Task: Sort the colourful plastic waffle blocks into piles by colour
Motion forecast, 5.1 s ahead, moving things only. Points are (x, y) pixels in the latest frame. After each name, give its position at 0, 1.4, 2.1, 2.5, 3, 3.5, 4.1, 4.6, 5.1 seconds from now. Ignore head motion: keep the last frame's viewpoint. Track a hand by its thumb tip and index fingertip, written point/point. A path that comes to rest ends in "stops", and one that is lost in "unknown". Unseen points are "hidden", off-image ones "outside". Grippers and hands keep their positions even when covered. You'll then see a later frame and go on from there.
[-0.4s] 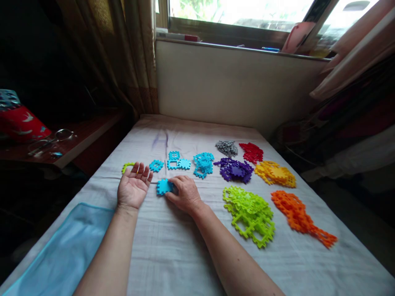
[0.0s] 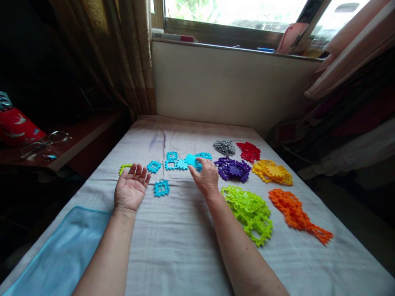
blue window square block: (172, 156) (172, 156) (172, 156) (172, 156) hidden hidden (175, 153) (192, 150) (194, 155)
left hand: (126, 170)/(134, 166) (186, 177)/(180, 166) (193, 162)/(190, 155) (184, 170)/(180, 159) (186, 163)/(179, 152) (189, 147)/(183, 143) (175, 157)/(169, 152) (192, 154)/(184, 149) (174, 161)/(169, 158)

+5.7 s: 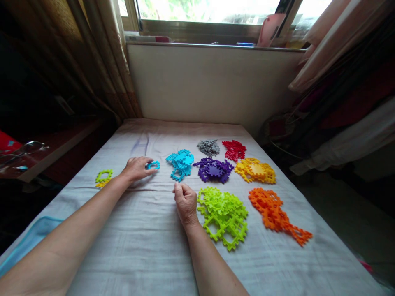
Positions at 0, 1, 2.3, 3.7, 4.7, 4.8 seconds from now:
lime open square block: (104, 176) (104, 176) (96, 178) (98, 175) stops
yellow triangular block: (102, 183) (102, 183) (87, 195) (93, 190) stops
pile of lime blocks: (223, 215) (223, 215) (218, 208) (179, 193) (174, 199) (174, 199)
pile of orange blocks: (275, 213) (275, 213) (275, 213) (249, 206) (225, 202) (225, 202)
left hand: (156, 170)/(154, 163) (147, 168)/(148, 167) (130, 180)/(128, 174) (167, 196)/(167, 179) (157, 175)/(155, 166) (157, 175)/(155, 166)
right hand: (177, 183)/(174, 196) (176, 183)/(174, 196) (229, 205)/(237, 196) (210, 185)/(211, 177) (237, 140)/(236, 141) (242, 138)/(244, 138)

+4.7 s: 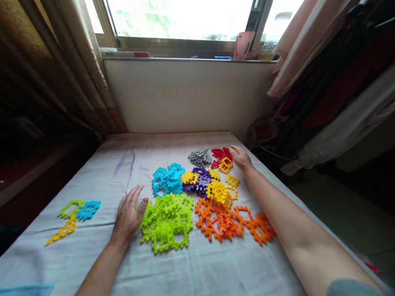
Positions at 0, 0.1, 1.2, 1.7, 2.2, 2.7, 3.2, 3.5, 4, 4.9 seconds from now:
pile of lime blocks: (167, 220) (167, 220) (167, 220) (171, 228) (158, 234) (160, 238) (155, 248) (161, 245) (164, 233) (165, 246)
pile of orange blocks: (223, 221) (223, 221) (223, 221) (207, 230) (191, 233) (194, 238) (194, 238) (196, 236) (199, 211) (194, 210)
pile of yellow blocks: (220, 187) (220, 187) (220, 187) (202, 193) (169, 205) (167, 207) (172, 233) (175, 229) (160, 200) (174, 204)
pile of purple blocks: (200, 181) (200, 181) (200, 181) (200, 181) (200, 181) (179, 176) (149, 200) (154, 210) (146, 190) (156, 189)
pile of red blocks: (222, 155) (223, 156) (143, 177) stops
pile of blue blocks: (168, 179) (168, 179) (138, 195) (116, 209) (116, 209) (116, 209) (98, 213) (103, 211) (110, 210) (128, 200)
left hand: (145, 200)/(143, 188) (145, 200)/(143, 188) (149, 199)/(143, 184) (155, 238)/(147, 204) (129, 224)/(121, 204) (143, 226)/(134, 204) (136, 224)/(123, 202) (140, 226)/(129, 204) (152, 242)/(152, 222) (148, 198)/(146, 185)
right hand: (229, 150)/(228, 150) (233, 146)/(235, 146) (227, 175)/(224, 168) (203, 195)/(206, 184) (167, 178)/(168, 171) (189, 172)/(191, 166) (136, 208)/(140, 184) (169, 295)/(167, 229) (164, 191)/(166, 169) (167, 184)/(170, 174)

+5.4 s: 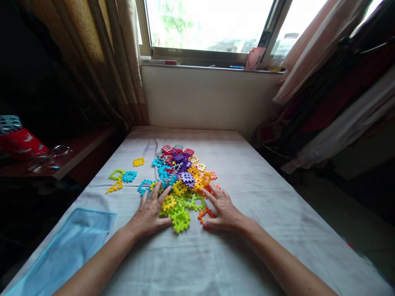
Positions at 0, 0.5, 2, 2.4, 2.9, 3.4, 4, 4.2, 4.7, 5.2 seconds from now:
pile of lime blocks: (183, 207) (175, 189) (185, 202) (184, 194) (181, 190) (172, 199) stops
pile of yellow blocks: (196, 175) (191, 166) (200, 168) hidden hidden hidden hidden hidden hidden hidden
orange open square block: (206, 217) (206, 206) stops
lime open square block: hidden hidden (205, 214) (205, 214) (205, 214) (206, 209) (202, 209) (221, 199) (239, 194) (238, 195)
left hand: (170, 218)/(170, 188) (154, 162)/(149, 155) (176, 203)/(172, 187) (173, 201)/(172, 191) (192, 205)/(190, 193) (155, 194)/(155, 187) (141, 190)/(141, 184) (142, 190)/(142, 185) (143, 190)/(144, 186) (145, 191)/(146, 186)
right hand: (203, 223)/(201, 189) (190, 175)/(193, 162) (191, 194)/(188, 175) (209, 176)/(207, 168) (218, 179)/(214, 177) (207, 197)/(204, 196) (202, 210)/(197, 205) (221, 197)/(217, 190) (241, 191)/(241, 185) (238, 192)/(236, 185)

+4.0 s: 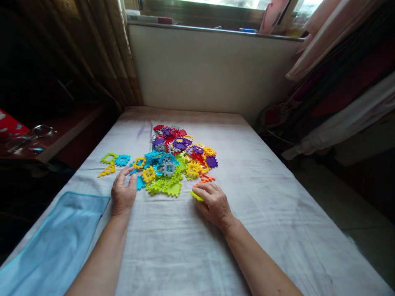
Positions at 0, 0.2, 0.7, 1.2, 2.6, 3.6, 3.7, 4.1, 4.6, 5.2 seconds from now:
lime open square block: (197, 196) (217, 185) (236, 181) stops
lime triangular block: hidden hidden hidden hidden (220, 171) (235, 178) (235, 178) (235, 178) hidden hidden
lime solid square block: (173, 188) (173, 188) (173, 188) (173, 188) (173, 188) (175, 191) (175, 191) (196, 178) (238, 173) (239, 175)
left hand: (133, 175)/(133, 170) (134, 176)/(135, 171) (136, 176)/(137, 171) (138, 176)/(139, 172) (140, 177)/(142, 174) (147, 179)/(149, 178) (147, 179)/(148, 179) (152, 180)/(149, 171) (150, 178)/(145, 171) (143, 176)/(140, 170)
right hand: (196, 196)/(192, 191) (218, 183)/(214, 176) (238, 177)/(239, 171) (235, 178)/(233, 172) (223, 175)/(220, 168) (176, 199)/(176, 186) (176, 200)/(175, 190) (199, 181)/(196, 177) (244, 170)/(243, 166) (208, 176)/(204, 173)

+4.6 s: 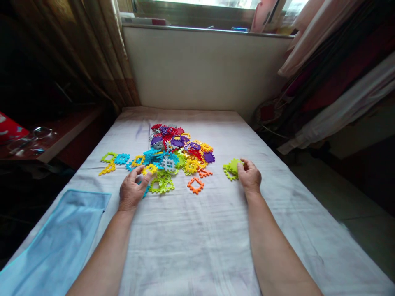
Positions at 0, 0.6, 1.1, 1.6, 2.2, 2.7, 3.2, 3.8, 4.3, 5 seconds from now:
lime waffle block: (167, 185) (167, 185) (172, 191) (197, 174) (234, 169) (235, 170) (235, 170) (235, 170) hidden hidden
lime open square block: hidden (156, 185) (156, 185) (156, 185) (157, 185) (168, 191) (187, 196) (182, 190) (209, 172) (229, 174)
left hand: (149, 173)/(144, 167) (142, 172)/(139, 166) (139, 172)/(142, 169) (148, 174)/(150, 171) (159, 190)/(158, 188) (169, 197)/(168, 195) (186, 204)/(188, 199) (164, 187)/(165, 181) (163, 188)/(161, 180) (163, 189)/(162, 186)
right hand: (239, 163)/(239, 160) (205, 169)/(201, 167) (171, 197)/(172, 194) (199, 168)/(198, 172) (243, 165)/(241, 168) (233, 170)/(229, 170) (192, 194)/(188, 192) (193, 193)/(190, 183) (208, 180)/(207, 178) (223, 178)/(221, 175)

